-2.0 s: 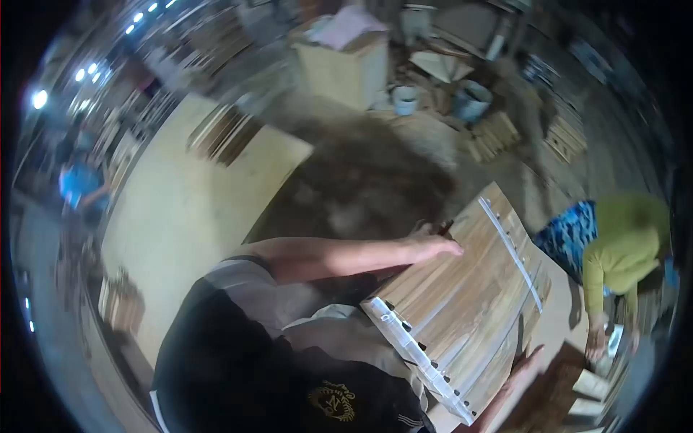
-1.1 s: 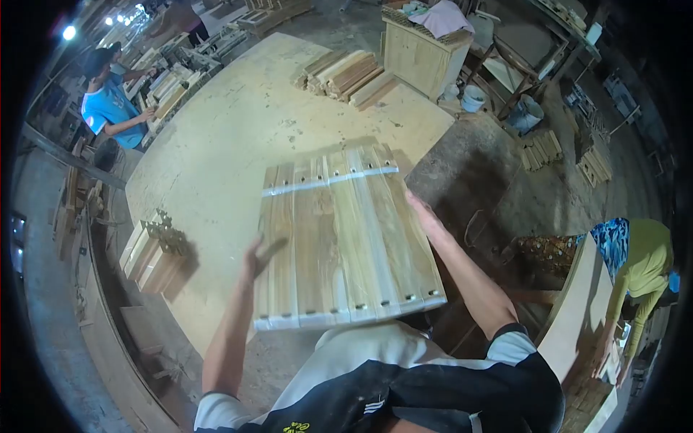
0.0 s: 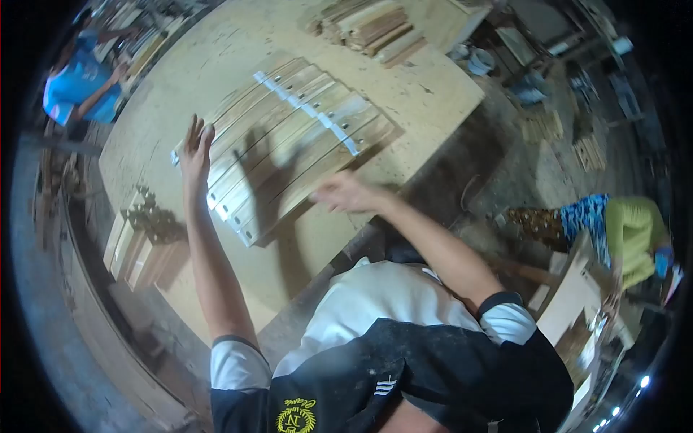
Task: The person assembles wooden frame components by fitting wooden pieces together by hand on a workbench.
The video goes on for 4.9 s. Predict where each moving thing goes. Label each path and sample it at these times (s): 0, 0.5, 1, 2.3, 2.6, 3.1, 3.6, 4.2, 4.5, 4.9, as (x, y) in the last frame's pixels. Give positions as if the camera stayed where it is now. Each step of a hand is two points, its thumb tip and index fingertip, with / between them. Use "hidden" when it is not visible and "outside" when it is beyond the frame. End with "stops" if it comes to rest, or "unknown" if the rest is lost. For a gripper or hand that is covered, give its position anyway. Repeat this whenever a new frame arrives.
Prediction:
bunch of long wooden rails: (284, 146) (273, 140) (259, 130) stops
long mortised wooden rail: (316, 188) (317, 180) (353, 202) (335, 166) (309, 199) stops
long mortised wooden rail: (305, 171) (302, 167) (290, 191) stops
short tenoned wooden slat: (403, 50) (403, 50) (403, 50) (437, 64) (395, 63) (343, 104) (375, 113) (361, 128) stops
thick tenoned wooden block: hidden hidden hidden hidden hidden hidden hidden (107, 275) (111, 275) (151, 273)
left hand: (207, 127)/(197, 117) (235, 228)/(240, 222) (272, 271)/(280, 267) (340, 184)/(306, 147) (379, 91)/(325, 66) (350, 81)/(338, 86) (399, 107)/(357, 100) (229, 349)/(207, 342) (249, 343)/(237, 337) (209, 314)/(208, 304)
right hand: (312, 197)/(317, 198) (371, 113)/(375, 107) (405, 133)/(412, 138) (439, 77)/(436, 74) (404, 89)/(392, 75) (368, 125)/(360, 112) (377, 133)/(380, 127) (147, 250)/(124, 231) (142, 247)/(128, 226) (200, 249)/(194, 238)

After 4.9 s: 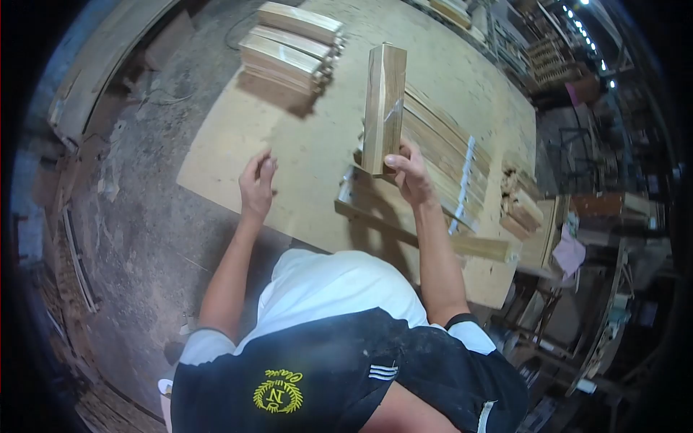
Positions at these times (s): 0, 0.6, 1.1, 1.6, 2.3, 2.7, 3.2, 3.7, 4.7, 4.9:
thick tenoned wooden block: (383, 108) (400, 164) (383, 155) (385, 160) (373, 165) (369, 175) (369, 184) (376, 163) (374, 179) (373, 182)
left hand: (271, 160)/(272, 152) (411, 115)/(412, 112) (401, 150)/(391, 145) (413, 161)/(401, 152) (420, 117)/(399, 113) (418, 126)/(420, 145) (407, 137)/(410, 155) (403, 282)/(408, 248) (362, 194)/(367, 168) (359, 197)/(362, 176)
right hand: (389, 155)/(377, 137) (367, 198)/(377, 168) (354, 202)/(368, 176) (352, 206)/(364, 182) (358, 191)/(362, 168) (353, 198)/(360, 173) (351, 203)/(360, 182) (404, 172)/(394, 169) (362, 203)/(394, 174) (366, 209)/(389, 178)

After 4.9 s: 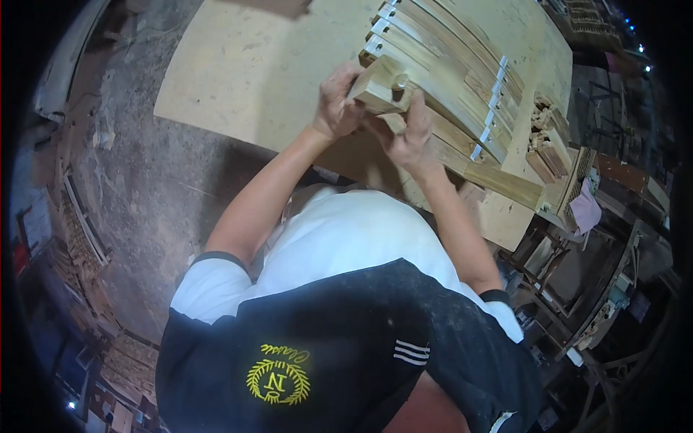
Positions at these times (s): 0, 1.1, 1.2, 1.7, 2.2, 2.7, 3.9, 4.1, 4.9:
long mortised wooden rail: (446, 157) (446, 157) (446, 157) (446, 157) (446, 157) (446, 157) (446, 157) (446, 157) (504, 174)
long mortised wooden rail: (449, 135) (516, 143) (511, 148) (527, 172) (514, 149) (568, 241) (568, 236) (570, 245) (596, 222)
short tenoned wooden slat: (506, 184) (506, 184) (506, 184) (506, 184) (506, 184) (512, 186) (500, 167) (506, 175) (529, 195)
thick tenoned wooden block: (381, 87) (354, 102) (354, 102) (354, 102) (354, 102) (354, 102) (354, 102) (354, 102) (437, 108)
left hand: (359, 104)/(366, 79) (350, 93)/(406, 44) (372, 97)/(407, 50) (401, 79)/(403, 42) (562, 196)/(609, 149) (544, 225)/(540, 187) (537, 213)/(535, 178) (540, 226)/(528, 184) (590, 218)/(562, 175)
right hand: (370, 120)/(402, 81) (591, 216)/(584, 200) (592, 218)/(585, 207) (578, 216)/(576, 210) (577, 213)/(574, 210) (515, 202)/(537, 189) (508, 191)/(527, 176) (515, 196)/(536, 186) (535, 199)/(548, 192)

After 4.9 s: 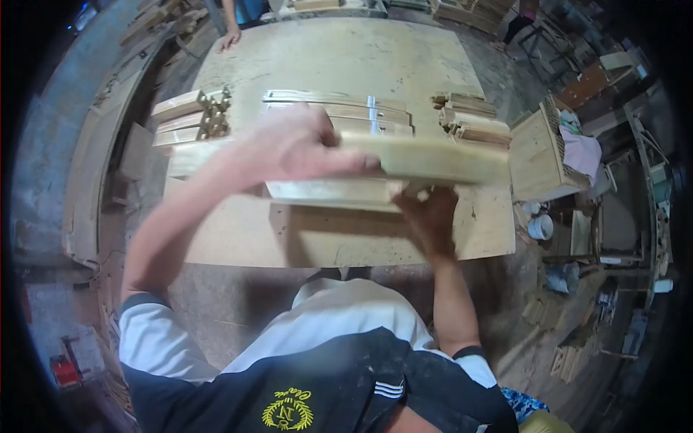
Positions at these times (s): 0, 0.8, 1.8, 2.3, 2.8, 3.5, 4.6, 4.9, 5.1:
long mortised wooden rail: (341, 195) (327, 56) hidden hidden hidden hidden hidden hidden hidden
long mortised wooden rail: hidden (334, 172) (338, 188) (349, 197) (351, 200) (324, 203) stops
long mortised wooden rail: (321, 138) (321, 138) (328, 174) (324, 187) stops
thick tenoned wooden block: (254, 191) (289, 38) hidden hidden hidden hidden hidden hidden hidden
bunch of short wooden slats: (476, 128) (476, 128) (476, 128) (482, 128) (489, 168) (481, 169) stops
short tenoned wooden slat: hidden hidden hidden hidden (496, 172) (473, 213) (389, 159) (398, 163) (401, 172)
left hand: (369, 159)/(303, 163) (314, 72)/(299, 53) (250, 153)/(250, 147) (335, 209)/(335, 162) (370, 227)/(354, 190) (445, 187)/(461, 212) (408, 141)/(392, 144) (421, 155)/(405, 146) (422, 168)/(399, 154)
right hand: (396, 191)/(410, 174) (419, 169)/(431, 170) (402, 152)/(422, 148) (464, 125)/(473, 104) (481, 178)/(482, 158) (477, 245)/(478, 232) (395, 191)/(394, 178) (401, 196)/(399, 181) (402, 200)/(396, 182)

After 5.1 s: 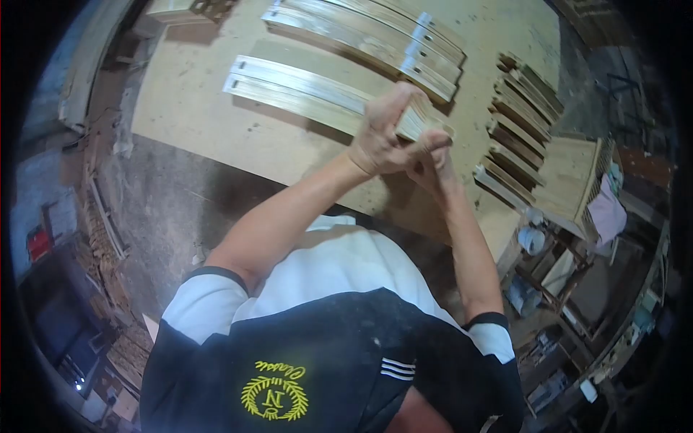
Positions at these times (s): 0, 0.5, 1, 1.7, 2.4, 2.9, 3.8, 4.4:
short tenoned wooden slat: (417, 121) (435, 148) (395, 138) (394, 145) (396, 143) (398, 143) (420, 148) (420, 148)
left hand: (446, 138)/(424, 100) (438, 176)/(425, 126) (415, 158)/(430, 123) (405, 161)/(414, 133) (408, 163)/(420, 138) (404, 162)/(412, 138) (183, 53)/(180, 50) outside/(183, 4)
right hand: (404, 152)/(405, 129) (444, 153)/(446, 130) (383, 130)/(396, 86) (393, 133)/(390, 100) (398, 127)/(399, 99) (399, 128)/(400, 99) (547, 174)/(561, 147) (464, 228)/(494, 204)

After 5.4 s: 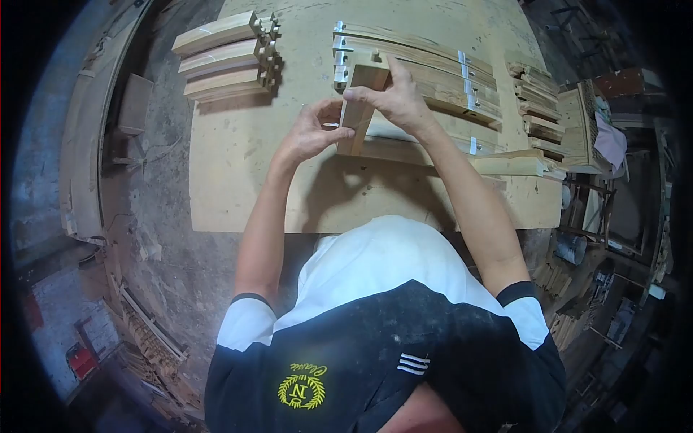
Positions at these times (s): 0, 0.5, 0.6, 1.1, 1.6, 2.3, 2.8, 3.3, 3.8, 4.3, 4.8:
long mortised wooden rail: (439, 136) (439, 136) (439, 136) (439, 136) (439, 136) (456, 106) (469, 135) (482, 138) (557, 170) (551, 158) (559, 168)
thick tenoned wooden block: (361, 106) (360, 107) (363, 107) (359, 135) (346, 147) stops
left hand: (353, 132)/(354, 107) (343, 139)/(353, 109) (344, 140)/(352, 111) (334, 158)/(340, 127) (311, 135)/(308, 123) (328, 76)/(337, 89) (315, 116)/(334, 86) (319, 118)/(333, 84) (572, 188)/(574, 138) (546, 176)/(533, 156) (560, 179)/(558, 133)
right hand: (345, 93)/(361, 62) (348, 118)/(361, 84) (349, 118)/(362, 86) (338, 154)/(348, 115) (493, 197)/(492, 192) (553, 124)/(539, 124) (593, 157)/(594, 154) (589, 166)/(586, 156) (580, 194)/(586, 169) (518, 175)/(537, 155) (510, 171)/(528, 148)

